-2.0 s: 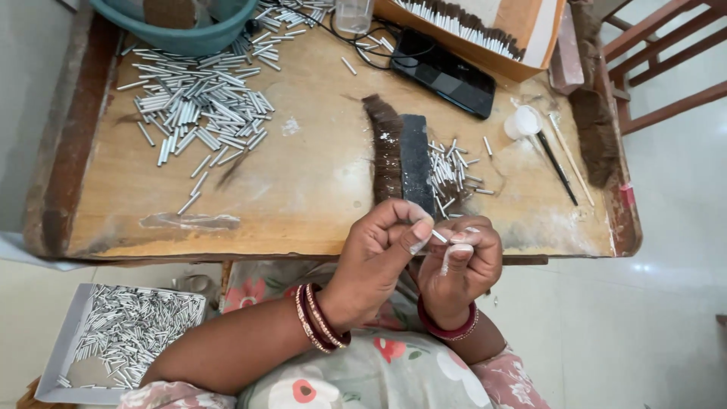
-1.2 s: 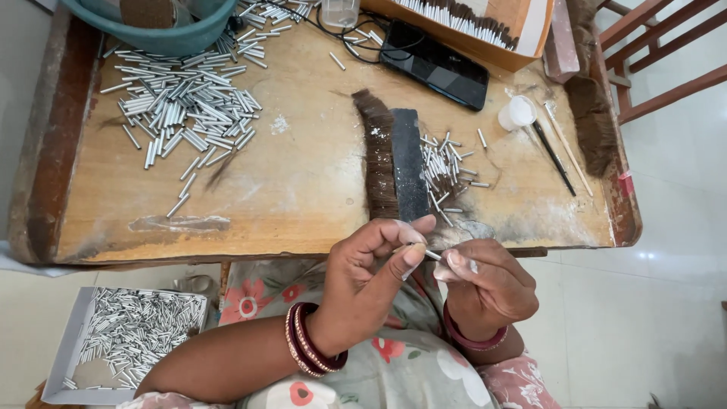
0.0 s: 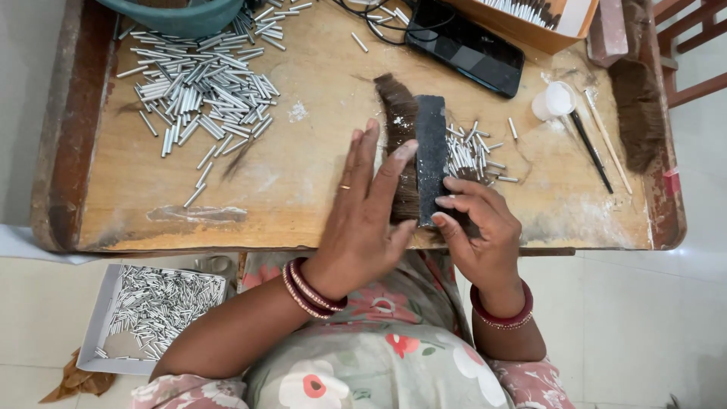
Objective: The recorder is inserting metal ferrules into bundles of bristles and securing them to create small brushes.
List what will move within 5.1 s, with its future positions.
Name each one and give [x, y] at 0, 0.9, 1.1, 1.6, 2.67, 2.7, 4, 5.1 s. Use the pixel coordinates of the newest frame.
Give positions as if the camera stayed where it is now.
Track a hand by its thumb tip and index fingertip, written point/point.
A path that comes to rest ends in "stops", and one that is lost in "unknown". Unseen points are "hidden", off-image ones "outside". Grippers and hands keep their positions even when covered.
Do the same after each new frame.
small silver ferrule: hidden hidden hidden hidden hidden hidden [465, 237] [454, 252]
small tuft of brown bristles: hidden hidden hidden [439, 230] [428, 240] [432, 245] [477, 243] hidden
left hand: [408, 221]/[409, 141] [394, 229]/[389, 209] [395, 221]/[388, 212] [434, 234]/[424, 236] [404, 228]/[396, 227] [398, 221]/[389, 218] [447, 228]/[454, 226] [442, 252]/[448, 250]
right hand: [436, 213]/[444, 197] [407, 214]/[412, 212] [408, 211]/[413, 209] [447, 236]/[453, 231] [432, 241]/[443, 238] [436, 242]/[446, 238] [488, 253]/[487, 240] [460, 249]/[473, 252]

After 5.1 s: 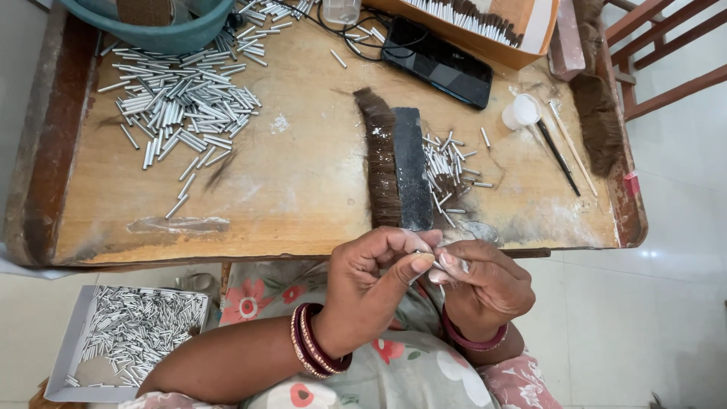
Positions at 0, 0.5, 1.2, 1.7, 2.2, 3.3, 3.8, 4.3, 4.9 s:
small tuft of brown bristles: hidden hidden hidden hidden hidden [420, 250] [411, 248] [442, 241] [440, 237]
left hand: [420, 259]/[426, 257] [419, 266]/[420, 263] [392, 230]/[367, 164] [371, 223]/[344, 166] [373, 240]/[371, 213] [410, 252]/[402, 251] [410, 254]/[403, 256] [219, 159]/[224, 147] [421, 231]/[420, 223]
right hand: [438, 256]/[449, 258] [431, 261]/[446, 262] [450, 194]/[462, 186] [406, 232]/[415, 223] [387, 227]/[392, 224] [428, 245]/[429, 250] [408, 263]/[419, 244] [467, 239]/[468, 235] [454, 243]/[452, 233]

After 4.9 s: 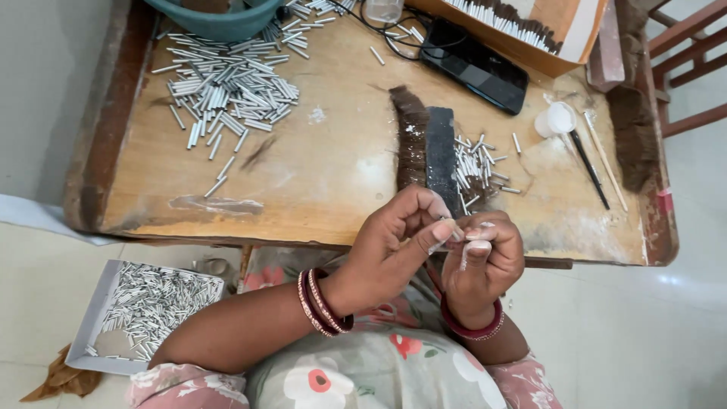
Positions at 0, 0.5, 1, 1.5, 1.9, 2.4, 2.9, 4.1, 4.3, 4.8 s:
small silver ferrule: [453, 231] [457, 241] [453, 250] [451, 258] [448, 260] [439, 232] hidden hidden hidden hidden
left hand: [447, 231]/[446, 223] [438, 236]/[442, 233] [438, 251]/[443, 241] [441, 261]/[443, 255] [435, 261]/[444, 256] [426, 241]/[425, 222] [439, 240]/[419, 171] [408, 240]/[403, 213] [439, 245]/[428, 243] [409, 249]/[406, 246]
right hand: [478, 245]/[475, 236] [475, 255]/[481, 247] [448, 267]/[479, 252] [451, 258]/[467, 254] [446, 259]/[464, 258] [452, 229]/[463, 228] [440, 224]/[448, 216] [449, 241]/[458, 236] [450, 253]/[460, 248] [460, 250]/[460, 245]

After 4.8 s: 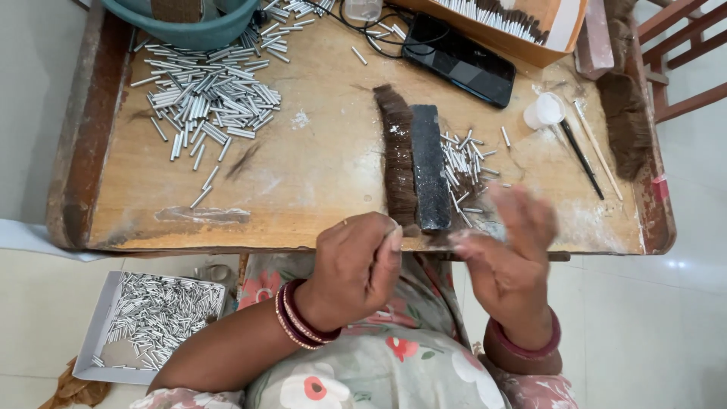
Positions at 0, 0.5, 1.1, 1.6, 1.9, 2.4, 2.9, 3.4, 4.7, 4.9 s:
small silver ferrule: hidden hidden hidden [451, 234] [456, 244] [449, 254] [450, 263] [444, 240] hidden hidden
small tuft of brown bristles: [441, 239] [420, 241] [465, 236] [464, 239] [468, 251] hidden hidden hidden hidden hidden
left hand: [405, 246]/[402, 244] [417, 250]/[414, 253] [223, 134]/[224, 124] [438, 228]/[442, 226] [438, 236]/[445, 235] [431, 252]/[440, 242] [438, 262]/[444, 256] [425, 244]/[425, 222] [390, 225]/[390, 203] [393, 223]/[385, 213]
right hand: [459, 245]/[459, 240] [417, 245]/[431, 241] [483, 243]/[490, 232] [478, 250]/[476, 240] [474, 260]/[481, 247] [452, 274]/[478, 256] [459, 255]/[470, 258] [457, 237]/[468, 231] [406, 213]/[412, 206] [411, 212]/[416, 205]

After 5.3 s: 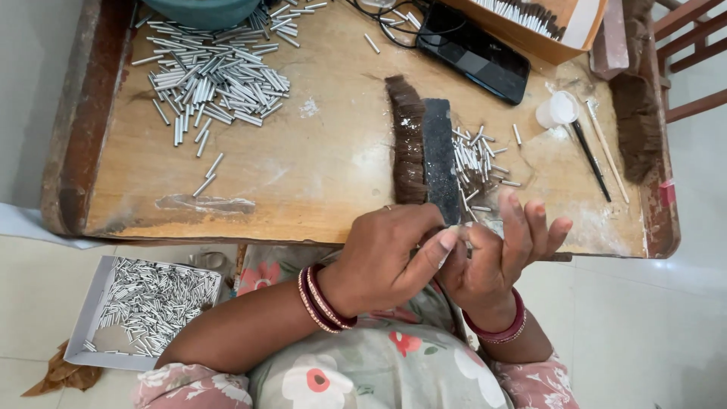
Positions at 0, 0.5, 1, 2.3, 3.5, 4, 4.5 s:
long strip of brown bristles: [408, 142] [408, 142] [408, 142] [408, 142] [408, 142] [408, 142] [413, 172]
small silver ferrule: [203, 185] [203, 185] hidden [471, 249] [463, 271] [418, 267] hidden
small tuft of brown bristles: [457, 231] [447, 237] [482, 242] [479, 256] hidden hidden hidden
left hand: [449, 237]/[434, 234] [446, 248]/[436, 252] [225, 201]/[207, 180] [449, 237]/[452, 233] [444, 268]/[451, 259] [413, 270]/[416, 260] [447, 107]/[428, 74]
right hand: [458, 237]/[470, 233] [443, 244]/[454, 236] [502, 243]/[501, 237] [481, 262]/[494, 253] [461, 264]/[479, 264] [430, 272]/[444, 271] [519, 208]/[526, 194]

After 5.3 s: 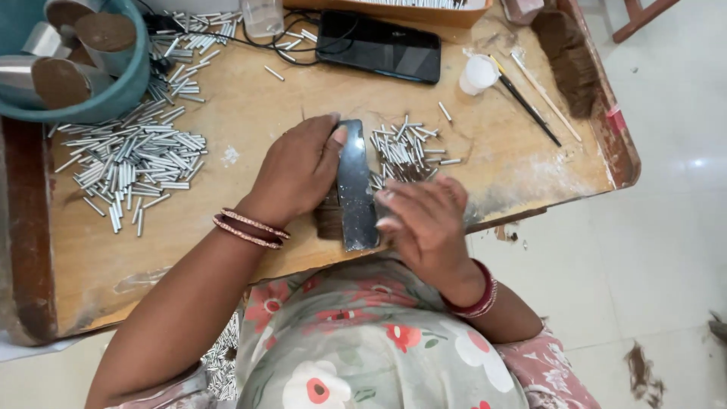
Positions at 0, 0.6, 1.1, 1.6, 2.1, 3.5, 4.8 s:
dark flat rectangular plate: [356, 185] [341, 157] stops
long strip of brown bristles: [329, 199] [310, 160] stops
black-handled thin brush: [529, 109] [529, 109] [529, 109] [504, 93] [556, 37] [407, 222] [451, 293]
small silver ferrule: [445, 111] [445, 111] [436, 99] hidden hidden hidden hidden
small silver ferrule: hidden hidden hidden hidden hidden [341, 201] [387, 259]
left hand: [340, 136]/[336, 121] [311, 107]/[313, 90] [431, 206]/[440, 152] [413, 205]/[422, 166] [418, 202]/[423, 154] [341, 212]/[346, 204] [369, 253]/[373, 253]
right hand: [383, 219]/[386, 198] [480, 208]/[483, 210] [433, 106]/[442, 98] [501, 102]/[513, 91] [547, 65]/[552, 69] [397, 245]/[409, 194] [399, 267]/[407, 254]

